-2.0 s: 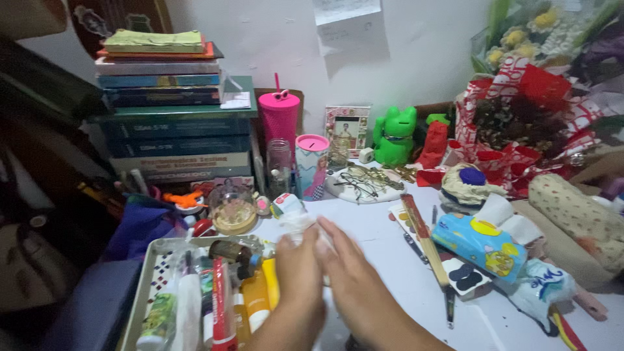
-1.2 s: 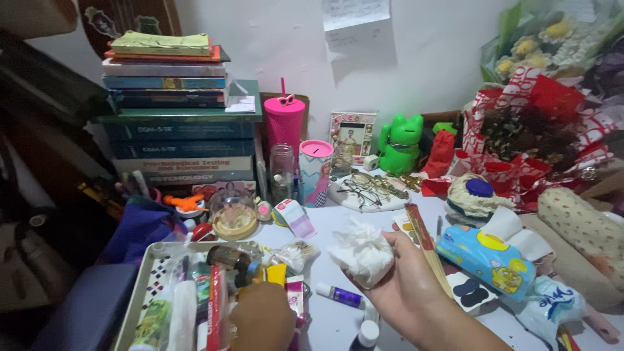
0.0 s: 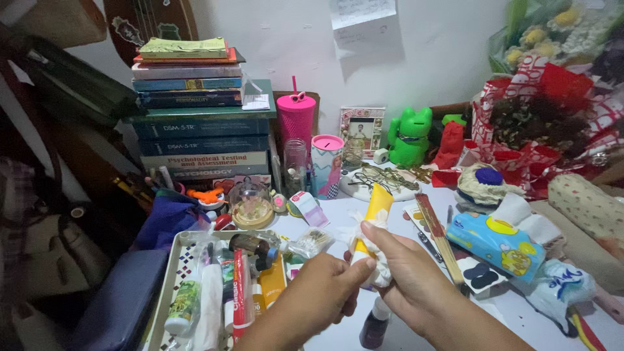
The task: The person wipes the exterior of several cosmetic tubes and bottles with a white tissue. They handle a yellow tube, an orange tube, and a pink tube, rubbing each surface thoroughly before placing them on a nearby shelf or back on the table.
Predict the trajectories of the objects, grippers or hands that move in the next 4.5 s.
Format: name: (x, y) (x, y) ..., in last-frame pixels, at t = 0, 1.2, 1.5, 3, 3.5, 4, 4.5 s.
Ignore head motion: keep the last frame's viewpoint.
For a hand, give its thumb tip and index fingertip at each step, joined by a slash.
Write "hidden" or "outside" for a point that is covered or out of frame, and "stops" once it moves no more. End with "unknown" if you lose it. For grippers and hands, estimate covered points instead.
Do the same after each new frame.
crumpled white tissue: (374, 255) (392, 233) (412, 232) (416, 229) outside hidden outside
yellow tube with white cap: (371, 229) (383, 209) (379, 217) (415, 253) outside hidden outside
left hand: (370, 263)/(356, 306) (383, 251)/(394, 287) (387, 262)/(383, 295) (392, 275)/(400, 299) outside outside outside
right hand: (370, 222)/(356, 238) (388, 220)/(383, 245) (420, 202)/(401, 224) (422, 202)/(406, 232) (580, 313)/(545, 313) unknown

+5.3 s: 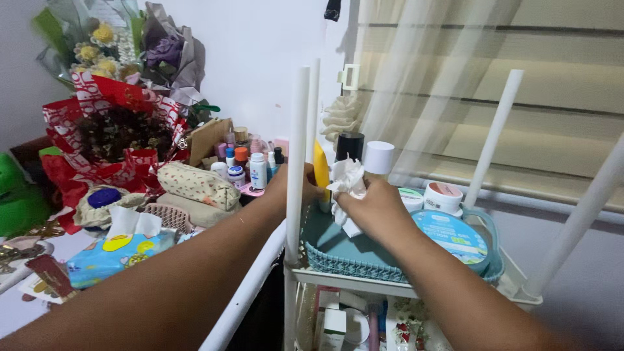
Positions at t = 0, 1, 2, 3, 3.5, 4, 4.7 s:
crumpled white tissue: (347, 190) (308, 256) outside outside outside outside outside
left hand: (325, 196)/(317, 184) (274, 187)/(281, 191) outside outside outside outside outside
right hand: (340, 196)/(347, 184) (315, 216)/(285, 231) outside outside outside outside outside

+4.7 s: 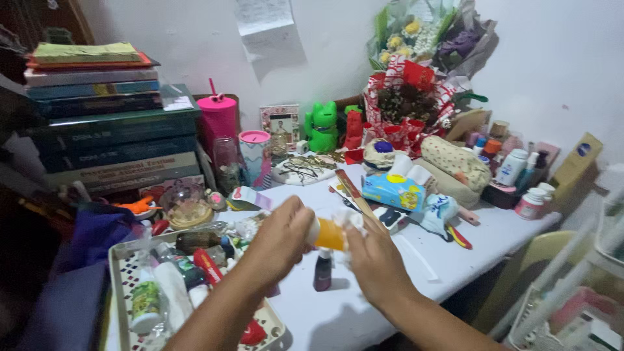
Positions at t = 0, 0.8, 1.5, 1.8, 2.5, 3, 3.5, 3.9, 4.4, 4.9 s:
crumpled white tissue: (351, 229) (378, 247) (362, 224) (317, 272) (310, 258) (306, 264) (291, 265) (283, 267) (291, 255) (290, 232)
orange tube with white cap: (330, 234) (356, 249) (330, 271) (309, 243) (304, 243) (301, 241) (296, 237) (280, 236) (282, 271) (299, 290)
left hand: (305, 212)/(309, 227) (341, 225)/(362, 252) (311, 251)/(330, 257) (264, 237)/(312, 239) (294, 239)/(322, 238) (286, 234)/(311, 237) (266, 233)/(310, 235) (253, 230)/(301, 239) (271, 245)/(310, 244) (282, 256)/(319, 250)
right hand: (346, 221)/(342, 219) (368, 235)/(351, 249) (357, 235)/(349, 228) (319, 292)/(306, 259) (326, 280)/(320, 235) (320, 287)/(307, 242) (317, 288)/(299, 233) (300, 300)/(284, 241) (300, 268)/(287, 250) (304, 250)/(297, 244)

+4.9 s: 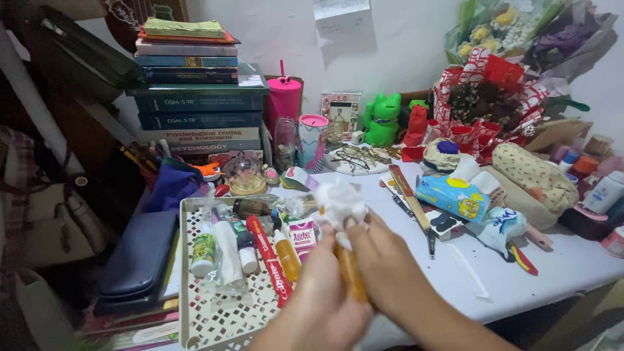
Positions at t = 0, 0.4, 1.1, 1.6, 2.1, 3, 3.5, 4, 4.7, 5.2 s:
crumpled white tissue: (340, 205) (336, 217) (351, 229) (395, 221) (368, 236) (387, 203) (403, 188) (367, 225) (346, 201) (352, 180)
orange tube with white cap: (345, 255) (327, 226) (335, 204) (382, 205) (337, 211) (359, 212) (350, 236) (348, 249) (333, 177) (340, 154)
left hand: (330, 226)/(366, 227) (318, 208)/(354, 216) (325, 202)/(357, 205) (378, 197)/(383, 189) (367, 215)/(348, 190) (356, 199)/(372, 203) (350, 262)/(332, 243) (332, 273)/(334, 248) (324, 165)/(345, 175) (328, 148)/(359, 157)
right hand: (352, 223)/(344, 218) (347, 229)/(332, 215) (350, 254)/(352, 218) (392, 216)/(378, 202) (373, 237)/(354, 235) (387, 219)/(370, 225) (414, 200)/(400, 203) (364, 214)/(351, 234) (347, 201)/(325, 197) (354, 189)/(355, 160)

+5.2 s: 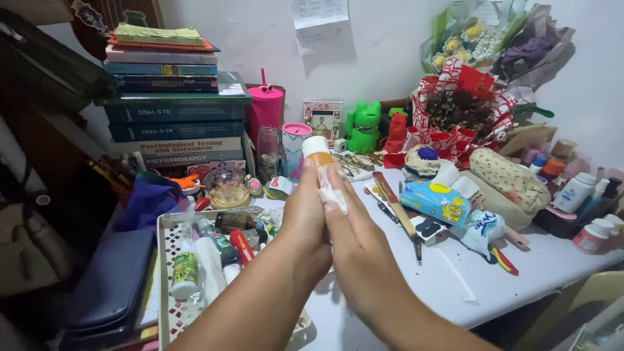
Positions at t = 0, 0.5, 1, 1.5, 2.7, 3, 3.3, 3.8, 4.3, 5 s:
crumpled white tissue: (331, 195) (321, 203) (331, 207) (340, 201) (391, 263) (359, 302) (376, 199) (330, 214) (341, 193) (338, 208)
orange tube with white cap: (319, 168) (307, 176) (319, 181) (329, 191) (335, 210) (304, 221) (321, 243) (337, 263) (341, 266) (335, 257)
left hand: (306, 162)/(338, 170) (293, 166)/(328, 175) (309, 171)/(347, 188) (325, 181)/(353, 192) (237, 181)/(300, 213) (296, 190)/(314, 210) (292, 204)/(330, 229) (319, 218)/(347, 231) (332, 225)/(356, 244) (332, 203)/(359, 219)
right hand: (333, 205)/(334, 174) (323, 208)/(324, 173) (328, 208)/(334, 173) (341, 194)/(340, 158) (379, 207)/(363, 232) (342, 246)/(323, 273) (382, 175)/(366, 182) (332, 204)/(325, 170) (344, 203)/(338, 172) (348, 219)/(337, 183)

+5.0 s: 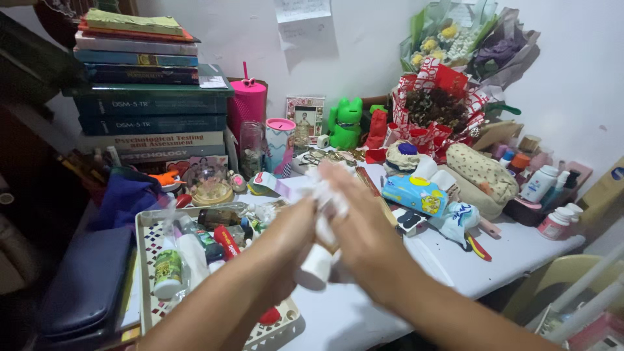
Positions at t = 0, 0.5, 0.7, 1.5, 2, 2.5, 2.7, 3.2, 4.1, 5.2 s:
crumpled white tissue: (326, 200) (355, 185) (351, 213) (362, 156) (333, 207) (331, 254) (349, 226) (331, 253) (326, 231) (320, 249)
orange tube with white cap: (323, 249) (336, 246) (342, 218) (339, 223) (332, 248) (320, 232) (328, 242) (327, 253) (326, 254) (319, 256)
left hand: (320, 196)/(346, 212) (332, 202)/(356, 222) (341, 224)/(325, 183) (362, 258)/(353, 241) (338, 290)/(338, 265) (347, 275)/(344, 253) (344, 289)/(347, 256) (348, 297)/(360, 275) (344, 286)/(347, 264) (336, 282)/(339, 266)
right hand: (336, 211)/(325, 176) (347, 181)/(346, 165) (336, 196)/(325, 195) (355, 166)/(355, 169) (336, 207)/(316, 182) (341, 252)/(314, 220) (347, 221)/(324, 193) (340, 245)/(316, 221) (339, 221)/(320, 202) (328, 243)/(306, 219)

